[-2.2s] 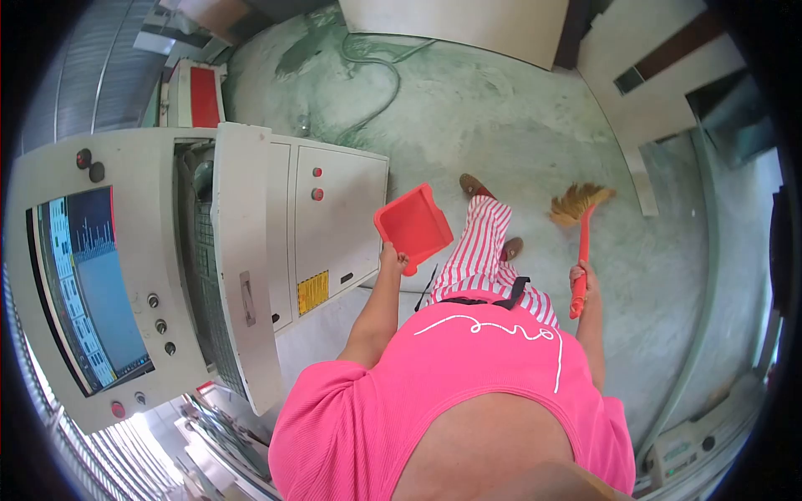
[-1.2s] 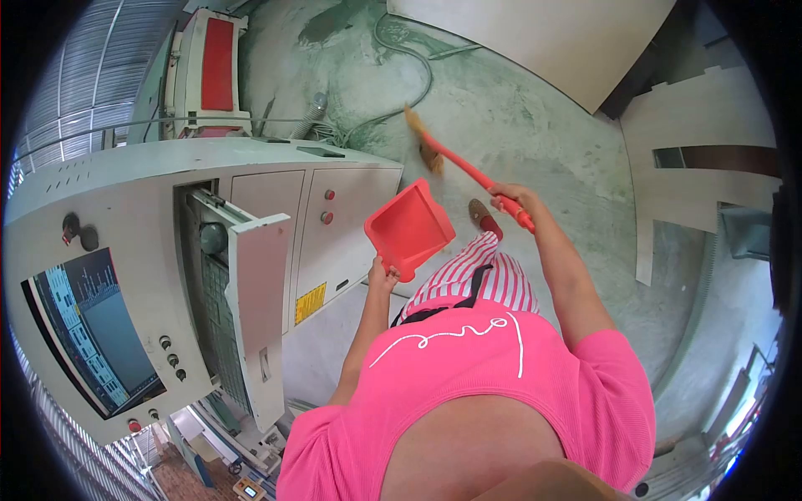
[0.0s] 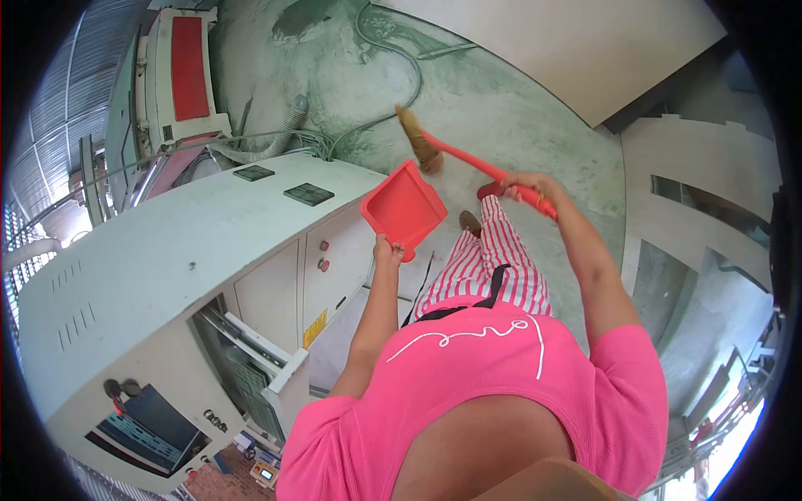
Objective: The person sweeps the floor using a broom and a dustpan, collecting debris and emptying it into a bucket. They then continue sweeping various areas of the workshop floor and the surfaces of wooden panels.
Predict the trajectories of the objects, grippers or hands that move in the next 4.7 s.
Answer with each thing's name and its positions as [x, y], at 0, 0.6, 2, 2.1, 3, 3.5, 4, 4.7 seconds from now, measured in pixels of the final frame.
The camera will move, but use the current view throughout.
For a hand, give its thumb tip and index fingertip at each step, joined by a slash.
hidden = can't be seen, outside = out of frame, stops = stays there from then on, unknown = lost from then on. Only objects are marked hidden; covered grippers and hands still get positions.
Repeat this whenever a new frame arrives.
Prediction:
red plastic dustpan: [403, 209] [413, 174] [464, 125] [468, 132] [558, 186] [610, 245] [615, 259] [627, 327]
straw broom with red handle: [471, 160] [542, 137] [572, 290] [568, 276] [555, 405] [571, 344] [549, 428] [523, 434]
left hand: [383, 232]/[388, 232] [387, 195]/[393, 197] [432, 117]/[431, 127] [435, 123]/[435, 134] [540, 155]/[535, 163] [607, 212]/[593, 215] [621, 234]/[611, 228] [642, 304]/[627, 303]
right hand: [503, 180]/[507, 182] [563, 176]/[563, 182] [542, 329]/[541, 327] [542, 326]/[542, 320] [527, 418]/[530, 411] [533, 375]/[546, 351] [521, 439]/[521, 433] [473, 454]/[484, 440]

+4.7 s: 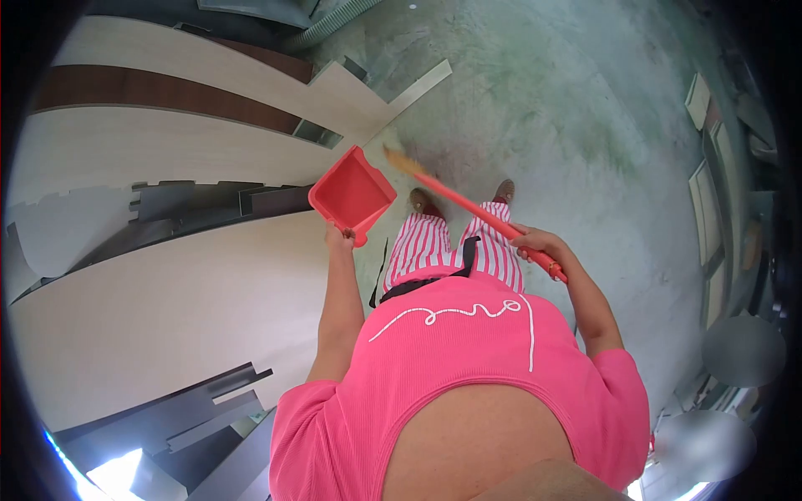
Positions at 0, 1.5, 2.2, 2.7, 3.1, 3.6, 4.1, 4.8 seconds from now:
red plastic dustpan: [352, 194] [430, 177] [430, 150] [428, 73] [422, 116] [437, 80] [444, 50] [468, 6]
straw broom with red handle: [470, 207] [611, 163] [561, 89] [596, 79] [583, 47] outside [587, 26] outside
left hand: [328, 221]/[339, 224] [410, 205]/[419, 206] [413, 168]/[420, 173] [407, 97]/[415, 102] [408, 130]/[414, 136] [418, 100]/[425, 105] [425, 58]/[432, 64] [447, 7]/[451, 13]
right hand: [516, 242]/[508, 230] [637, 197]/[630, 189] [591, 121]/[581, 115] [618, 101]/[614, 100] [609, 69]/[603, 68] outside/[472, 2] [613, 45]/[614, 50] [593, 13]/[589, 17]

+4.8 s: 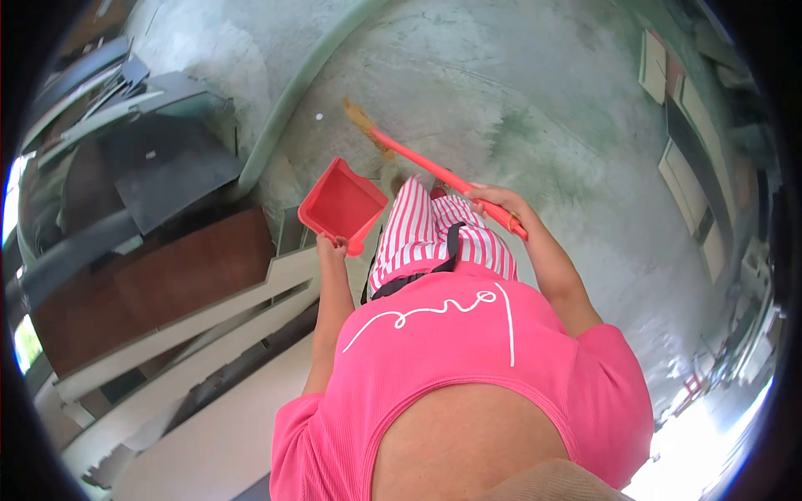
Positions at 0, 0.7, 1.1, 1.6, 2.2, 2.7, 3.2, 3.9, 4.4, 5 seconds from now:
red plastic dustpan: [342, 205] [331, 171] [312, 176] [301, 168] [307, 75] [315, 92] [336, 41] outside outside outside
straw broom with red handle: [429, 165] [545, 160] [370, 117] [400, 74] [550, 87] [400, 41] outside [600, 31] outside outside
left hand: [322, 230]/[329, 231] [309, 196]/[314, 199] [291, 198]/[295, 196] [280, 189]/[285, 188] [285, 98]/[286, 100] [290, 106]/[296, 110] [312, 56]/[316, 60] outside outside outside
right hand: [468, 194]/[466, 194] [561, 203]/[559, 195] [408, 142]/[400, 141] [425, 86]/[428, 92] [551, 110]/[551, 116] [440, 60]/[437, 67] outside [610, 49]/[608, 56] outside/[546, 2] [605, 9]/[603, 17]

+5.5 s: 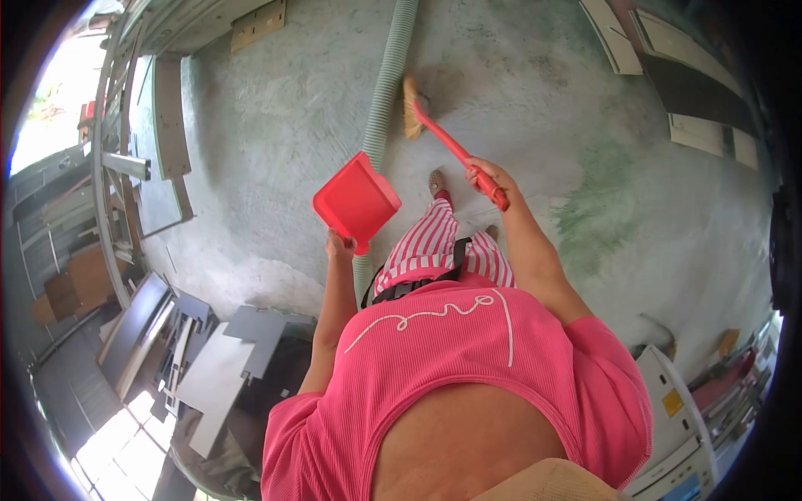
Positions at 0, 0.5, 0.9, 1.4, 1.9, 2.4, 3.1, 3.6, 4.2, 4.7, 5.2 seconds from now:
red plastic dustpan: [357, 202] [341, 184] [351, 157] [351, 151] [394, 66] [414, 30] [408, 34] outside outside outside outside
straw broom with red handle: [451, 143] [557, 172] [504, 125] [460, 41] [612, 102] [506, 12] [602, 45] [608, 25] outside [630, 31] outside
left hand: [329, 227]/[337, 229] [320, 197]/[327, 201] [323, 171]/[333, 177] [326, 166]/[334, 172] [368, 76]/[373, 83] [383, 36]/[388, 41] [382, 27]/[385, 37] outside outside outside outside
right hand: [470, 159]/[468, 161] [561, 197]/[561, 203] [512, 170]/[511, 176] [480, 62]/[482, 67] [612, 121]/[612, 128] [525, 39]/[525, 45] [616, 71]/[617, 80] [611, 43]/[609, 50] outside [628, 40]/[626, 44] outside

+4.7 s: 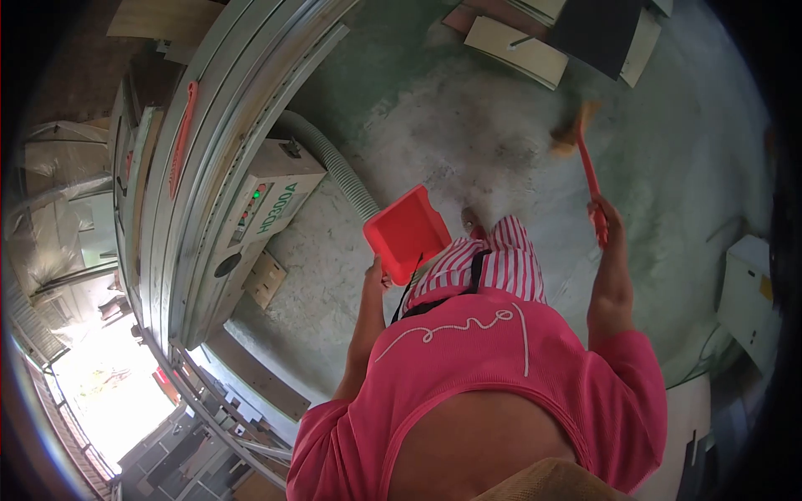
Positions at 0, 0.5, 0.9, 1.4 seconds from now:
red plastic dustpan: [406, 233] [399, 234] [392, 235] [390, 176]
straw broom with red handle: [589, 169] [458, 174] [400, 154] [501, 86]
left hand: [378, 255]/[384, 265] [388, 259]/[394, 266] [380, 264]/[389, 269] [373, 204]/[383, 210]
right hand: [594, 193]/[594, 200] [505, 212]/[499, 211] [425, 160]/[430, 161] [528, 109]/[530, 119]

